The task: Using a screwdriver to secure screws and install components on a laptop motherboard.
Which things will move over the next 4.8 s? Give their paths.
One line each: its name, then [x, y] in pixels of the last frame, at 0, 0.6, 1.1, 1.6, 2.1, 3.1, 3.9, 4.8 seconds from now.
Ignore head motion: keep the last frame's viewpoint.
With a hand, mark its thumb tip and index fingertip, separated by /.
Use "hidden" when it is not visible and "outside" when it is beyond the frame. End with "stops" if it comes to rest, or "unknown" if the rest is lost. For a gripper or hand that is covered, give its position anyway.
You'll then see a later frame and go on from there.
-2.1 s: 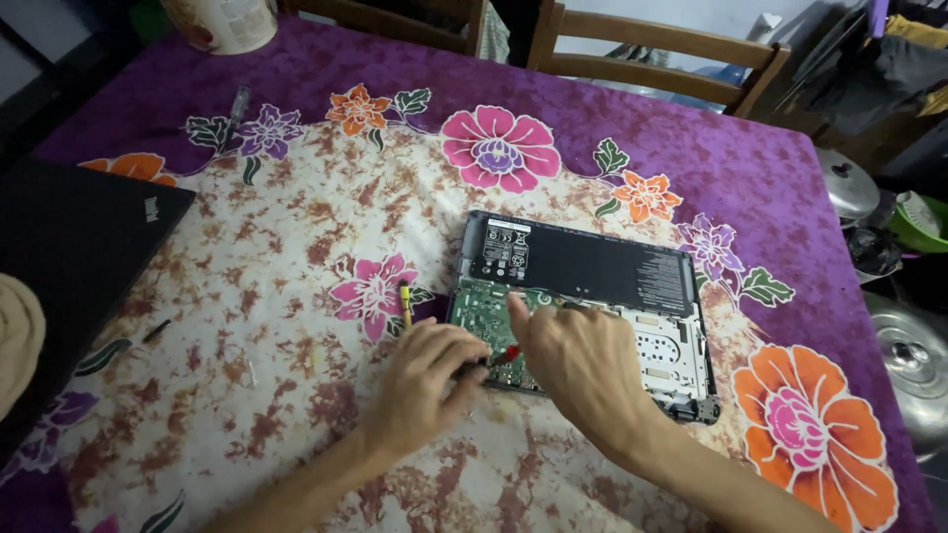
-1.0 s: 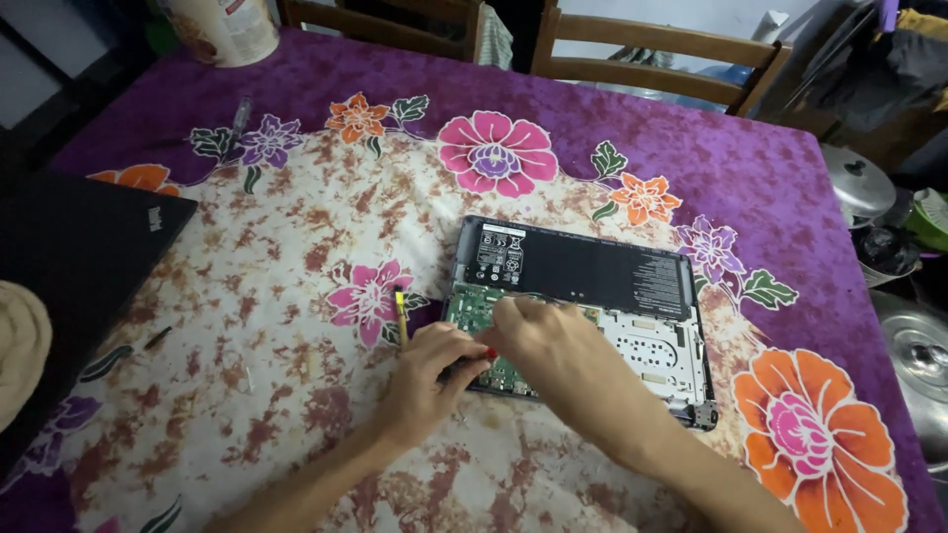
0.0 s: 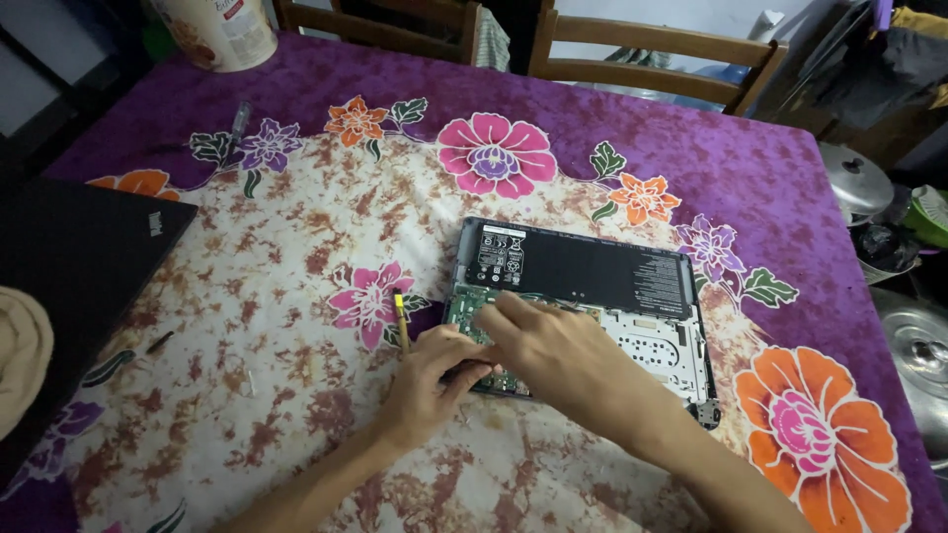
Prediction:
right hand: [476, 358]/[500, 344] [487, 354]/[499, 352] [464, 358]/[504, 357] [471, 358]/[505, 353] [522, 352]/[507, 357] [479, 359]/[513, 360] [512, 354]/[509, 359] [494, 354]/[519, 361]

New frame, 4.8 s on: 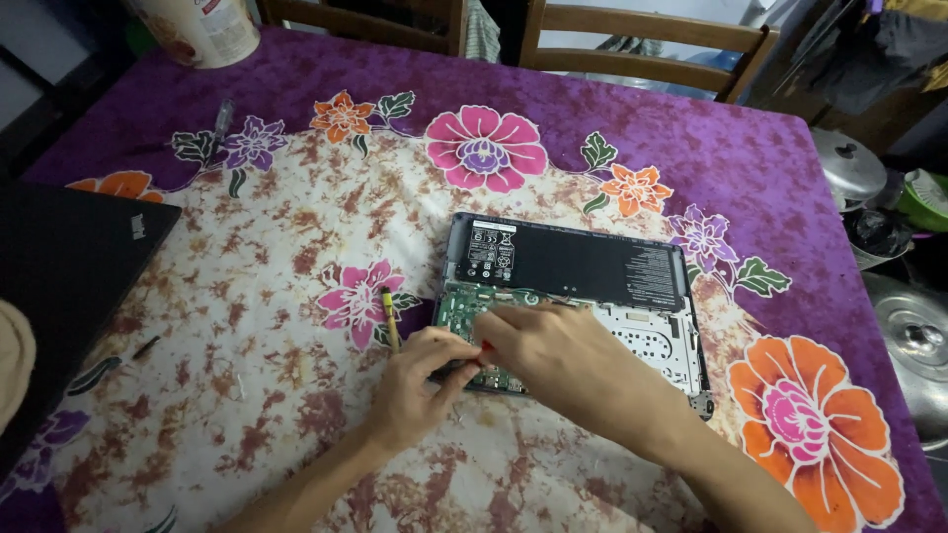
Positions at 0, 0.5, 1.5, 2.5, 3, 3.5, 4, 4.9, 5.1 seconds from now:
red-handled screwdriver: [486, 348] [486, 341] [492, 338] [480, 332] [470, 325] [470, 329] stops
left hand: [477, 367]/[481, 354] [479, 371]/[482, 351] [471, 369]/[478, 346] [465, 380]/[473, 368] [458, 366]/[462, 352] [450, 362]/[456, 344] [447, 363]/[450, 348] stops
right hand: [482, 352]/[507, 358] [477, 352]/[508, 350] [463, 349]/[512, 346] [470, 347]/[468, 330] [448, 322]/[471, 331] stops

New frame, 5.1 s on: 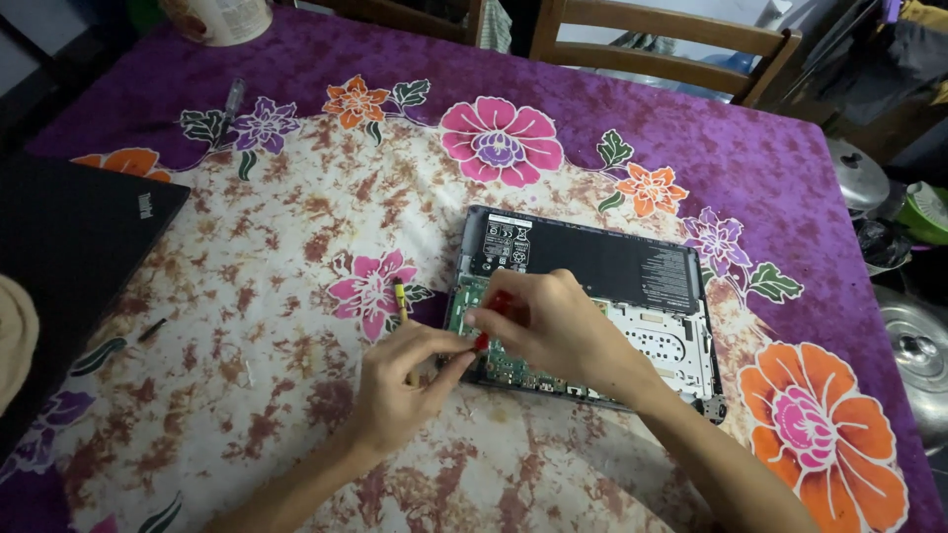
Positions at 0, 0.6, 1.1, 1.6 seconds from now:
red-handled screwdriver: [487, 327] [483, 339] [485, 341] [487, 350]
right hand: [467, 318]/[486, 329] [466, 326]/[485, 336] [469, 324]/[490, 342] [471, 340]/[490, 344]

